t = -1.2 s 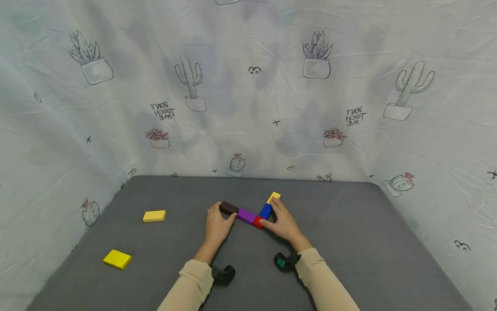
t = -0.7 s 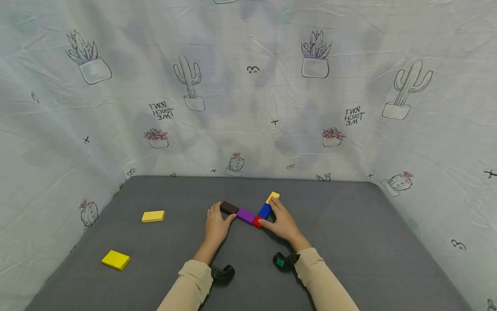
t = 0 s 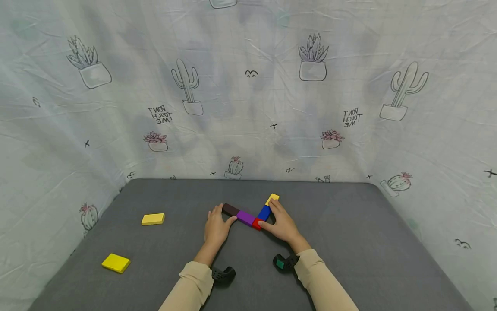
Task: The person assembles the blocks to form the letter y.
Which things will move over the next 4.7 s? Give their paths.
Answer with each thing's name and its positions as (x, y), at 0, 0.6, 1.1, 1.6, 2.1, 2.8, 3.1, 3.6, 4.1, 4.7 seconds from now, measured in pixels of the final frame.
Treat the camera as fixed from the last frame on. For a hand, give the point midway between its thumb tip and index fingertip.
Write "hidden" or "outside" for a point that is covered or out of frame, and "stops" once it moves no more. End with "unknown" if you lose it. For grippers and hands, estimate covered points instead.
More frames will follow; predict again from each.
left hand: (225, 212) (223, 215) (218, 219) (189, 230) (147, 241) (86, 265) (95, 270) (105, 276) (106, 273) (107, 263)

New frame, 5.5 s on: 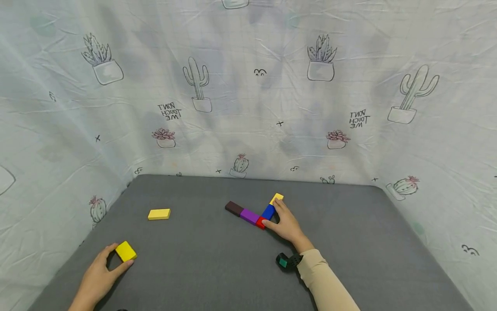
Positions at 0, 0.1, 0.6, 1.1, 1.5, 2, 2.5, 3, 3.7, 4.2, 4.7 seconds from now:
bright yellow block: (126, 251) (126, 251) (124, 249) (140, 247) (170, 246) (210, 245) (235, 238) (247, 236) (249, 234) (254, 233) (254, 230)
left hand: (118, 253) (118, 253) (117, 250) (135, 248) (167, 248) (208, 246) (232, 238) (245, 237) (246, 235) (251, 234) (251, 232)

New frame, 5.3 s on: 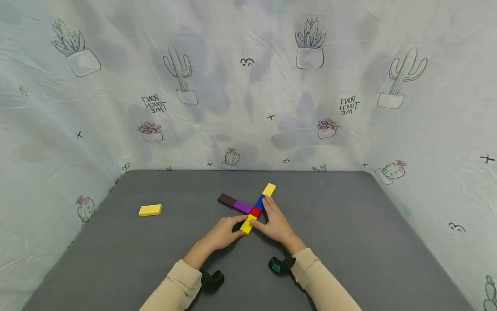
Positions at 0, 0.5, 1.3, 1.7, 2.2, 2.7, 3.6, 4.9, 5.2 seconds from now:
pale yellow block: (150, 210) (150, 210) (150, 210) (150, 210) (150, 209) (150, 208) (146, 211) (181, 221) (197, 225)
left hand: (245, 226) (238, 224) (170, 212) (141, 211) (139, 211) (143, 211) (138, 214) (174, 223) (193, 226)

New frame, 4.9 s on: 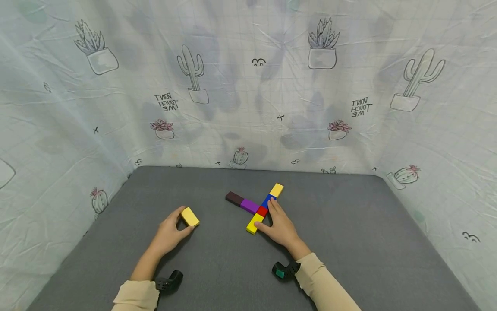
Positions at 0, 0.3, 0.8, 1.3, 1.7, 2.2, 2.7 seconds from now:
pale yellow block: (189, 217) (205, 222) (232, 236) (244, 243) (244, 243) (243, 242) hidden
left hand: (183, 218) (201, 223) (229, 236) (241, 243) stops

